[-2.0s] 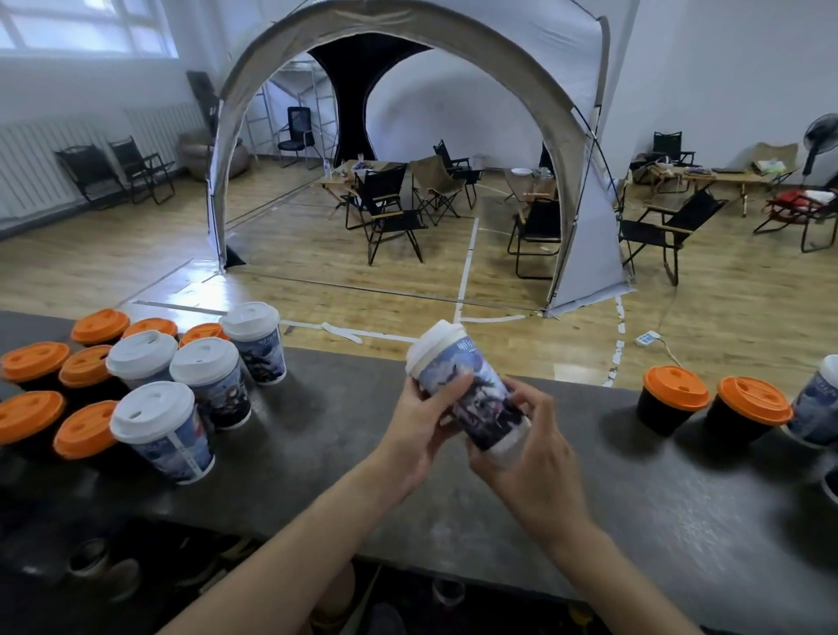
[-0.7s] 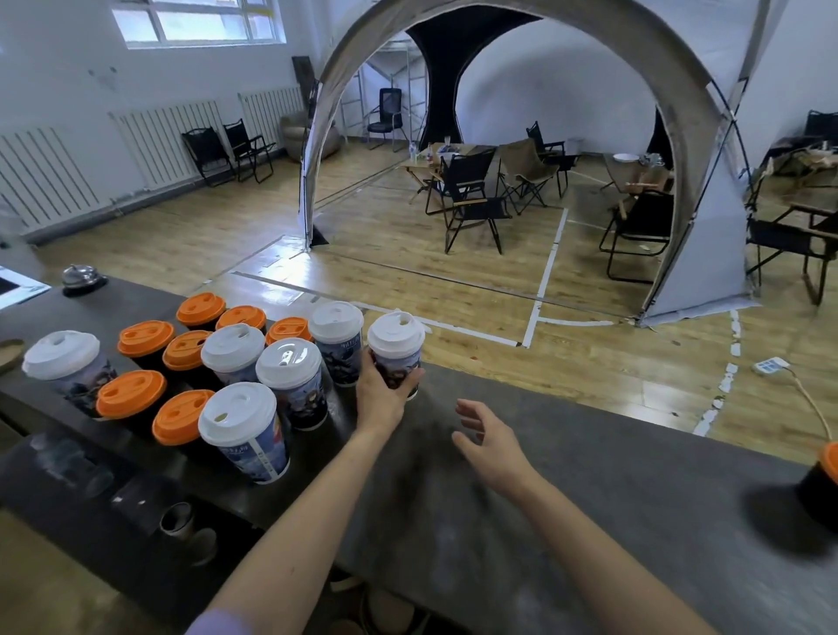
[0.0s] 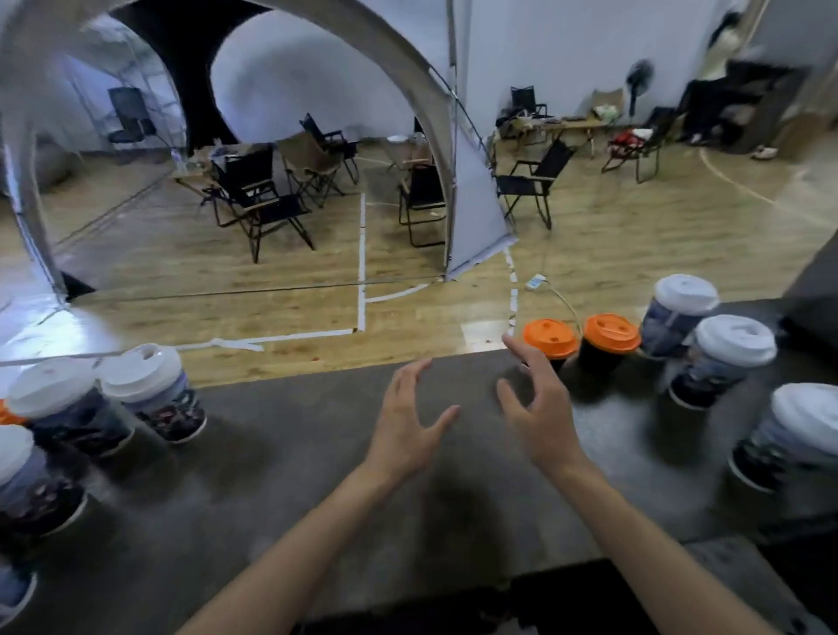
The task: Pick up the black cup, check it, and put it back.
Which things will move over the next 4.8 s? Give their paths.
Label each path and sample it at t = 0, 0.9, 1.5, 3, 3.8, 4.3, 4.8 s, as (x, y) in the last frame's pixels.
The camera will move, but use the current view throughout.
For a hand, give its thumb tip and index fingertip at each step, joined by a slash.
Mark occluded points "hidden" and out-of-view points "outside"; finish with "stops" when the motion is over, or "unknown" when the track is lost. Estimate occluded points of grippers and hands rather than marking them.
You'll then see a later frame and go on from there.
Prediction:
black cup with orange lid: (608, 343) (596, 336) (442, 454) (448, 461) (453, 466) (449, 460) (452, 459)
black cup with orange lid: (550, 342) (454, 396) (339, 441) stops
left hand: (457, 408)/(428, 364) (478, 416)/(457, 362) (364, 461)/(322, 407) (410, 428)/(443, 442) (417, 424)/(452, 433) (414, 423)/(444, 424) (413, 427)/(445, 429)
right hand: (500, 382)/(504, 340) (575, 351)/(605, 323) (423, 492)/(443, 409) (434, 505)/(452, 444) (434, 505)/(449, 434) (431, 506)/(448, 430) (430, 504)/(452, 438)

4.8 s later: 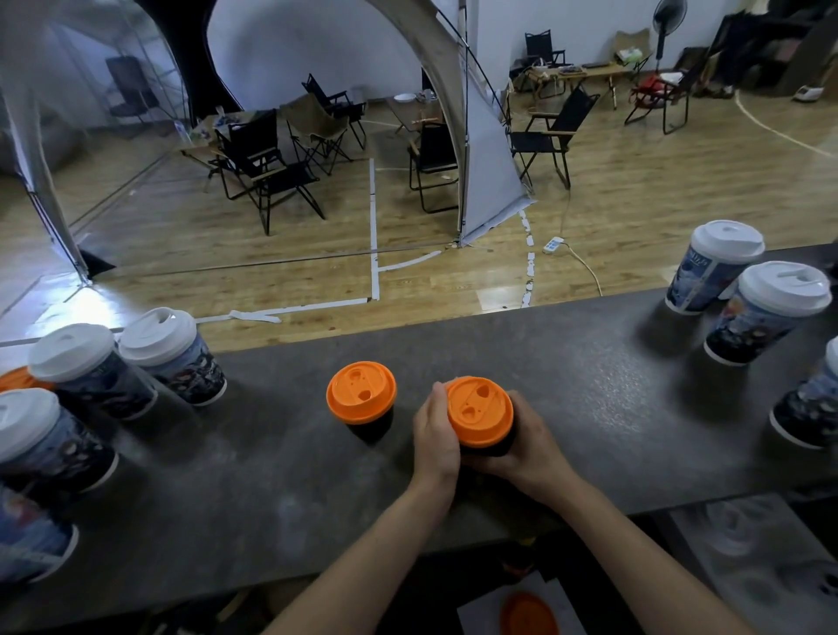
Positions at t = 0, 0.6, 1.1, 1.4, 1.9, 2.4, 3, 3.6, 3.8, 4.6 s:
left hand: (438, 386)/(470, 387) (446, 377)/(480, 382) (441, 382)/(471, 392) (448, 380)/(474, 371) (442, 382)/(473, 398) (448, 374)/(478, 395) (446, 388)/(472, 413) (453, 374)/(482, 384) (439, 381)/(475, 399) (439, 381)/(467, 395)

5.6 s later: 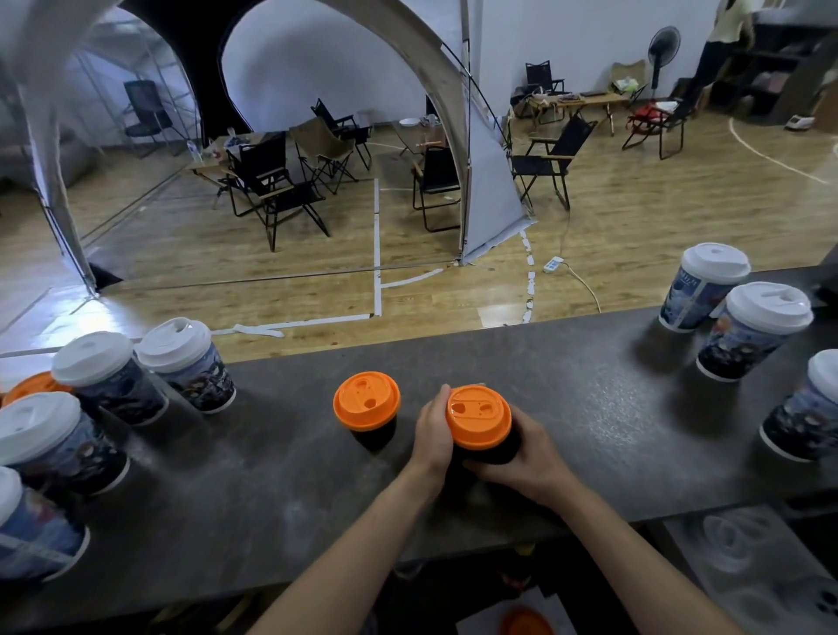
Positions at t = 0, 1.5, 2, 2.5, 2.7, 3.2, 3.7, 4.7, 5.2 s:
black cup with orange lid: (481, 423) (439, 328) (438, 321) (443, 327) (445, 324) (449, 338) (437, 344) (436, 359) (439, 362)
left hand: (443, 387)/(479, 395) (430, 322)/(438, 294) (443, 305)/(446, 286) (444, 329)/(443, 285) (444, 332)/(432, 279) (438, 331)/(448, 301) (451, 338)/(442, 293) (426, 350)/(436, 314) (441, 366)/(435, 309)
right hand: (465, 465)/(476, 403) (466, 302)/(393, 364) (488, 297)/(395, 365) (474, 296)/(403, 349) (483, 300)/(409, 346) (477, 314)/(397, 357) (481, 319)/(412, 365) (474, 337)/(401, 407) (477, 339)/(410, 398)

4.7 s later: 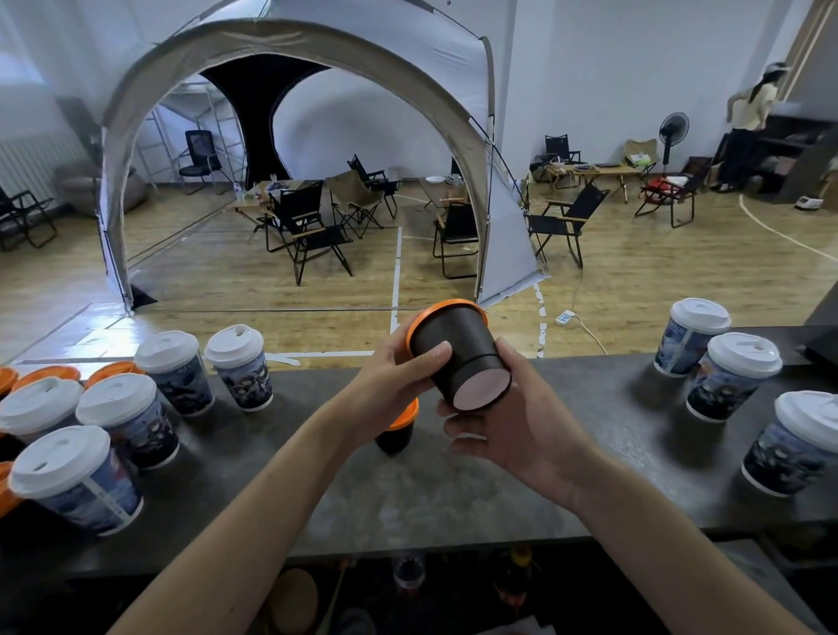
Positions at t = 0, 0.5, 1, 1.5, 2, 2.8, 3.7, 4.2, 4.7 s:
black cup with orange lid: (458, 355) (460, 358) (460, 353) (470, 354) (469, 361) (480, 359) (475, 362) (271, 399) (227, 415)
black cup with orange lid: (398, 427) (398, 427) (398, 427) (398, 427) (398, 427) (398, 427) (398, 427) (398, 427) (378, 408)
left hand: (452, 345)/(459, 325) (462, 358)/(459, 320) (458, 338)/(463, 342) (466, 343)/(466, 328) (475, 348)/(470, 329) (488, 362)/(471, 335) (407, 351)/(461, 364) (299, 388)/(259, 378) (250, 400)/(197, 407)
right hand: (488, 338)/(430, 389) (490, 338)/(435, 385) (491, 341)/(428, 385) (497, 342)/(437, 377) (498, 352)/(432, 392) (511, 352)/(448, 376) (460, 381)/(495, 330) (376, 437)/(414, 366) (373, 448)/(405, 386)

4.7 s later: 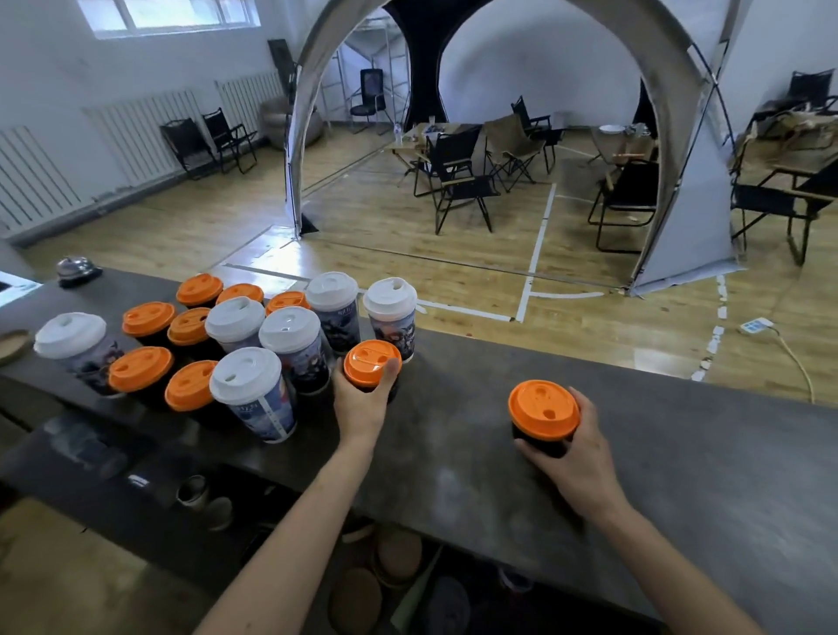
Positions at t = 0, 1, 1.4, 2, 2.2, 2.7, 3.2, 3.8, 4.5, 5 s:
black cup with orange lid: (543, 418) (610, 472) (605, 475) (610, 472) (611, 468) (607, 465) (607, 470) (605, 467) (611, 469) (611, 469)
left hand: (397, 360)/(348, 352) (561, 434)/(591, 441) (559, 429)/(589, 440) (568, 420)/(589, 436) (553, 424)/(587, 440) (561, 413)/(593, 435) (556, 413)/(592, 441) (555, 413)/(590, 444) (559, 418)/(592, 456) (563, 410)/(598, 435)
right hand: (514, 447)/(563, 387) (561, 502)/(607, 449) (557, 498)/(602, 446) (569, 501)/(606, 440) (561, 496)/(607, 443) (562, 496)/(597, 448) (559, 501)/(594, 444) (559, 496)/(593, 451) (561, 500)/(592, 445) (561, 500)/(595, 438)

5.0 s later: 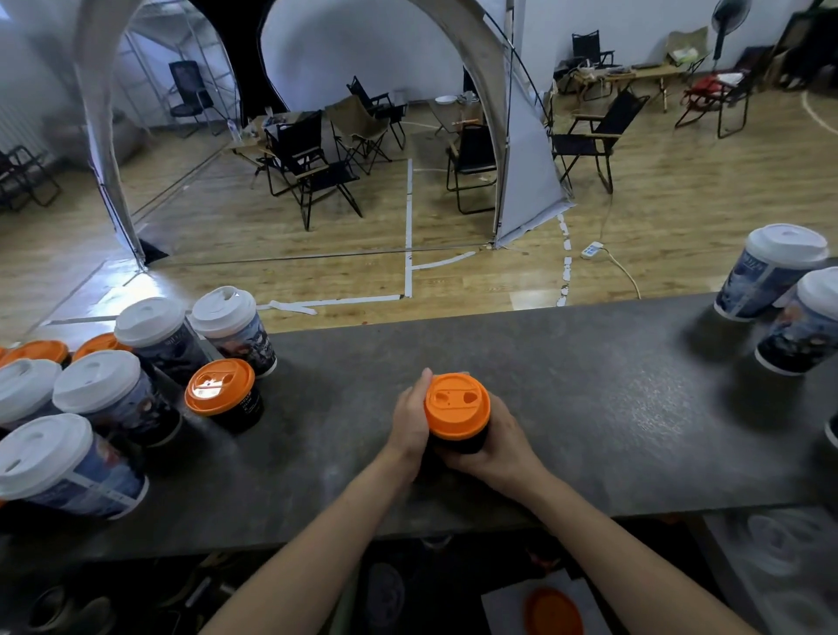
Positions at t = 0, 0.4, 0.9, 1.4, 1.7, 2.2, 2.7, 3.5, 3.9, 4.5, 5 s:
black cup with orange lid: (457, 411) (455, 410) (456, 410) (456, 407) (458, 408) (453, 413) (450, 409) (452, 412) (450, 407) (474, 234) (488, 143)
left hand: (423, 370)/(460, 382) (423, 368)/(455, 390) (420, 378)/(455, 398) (426, 368)/(448, 370) (424, 375)/(452, 374) (426, 368)/(450, 372) (414, 370)/(448, 378) (419, 374)/(453, 383) (415, 376)/(444, 387) (477, 216)/(462, 191) (501, 139)/(472, 101)
right hand: (437, 453)/(454, 386) (436, 451)/(456, 392) (431, 452)/(457, 388) (433, 446)/(457, 385) (432, 449)/(456, 389) (434, 449)/(456, 401) (432, 448)/(454, 392) (428, 454)/(452, 398) (442, 450)/(453, 395) (499, 233)/(453, 258) (544, 119)/(444, 172)

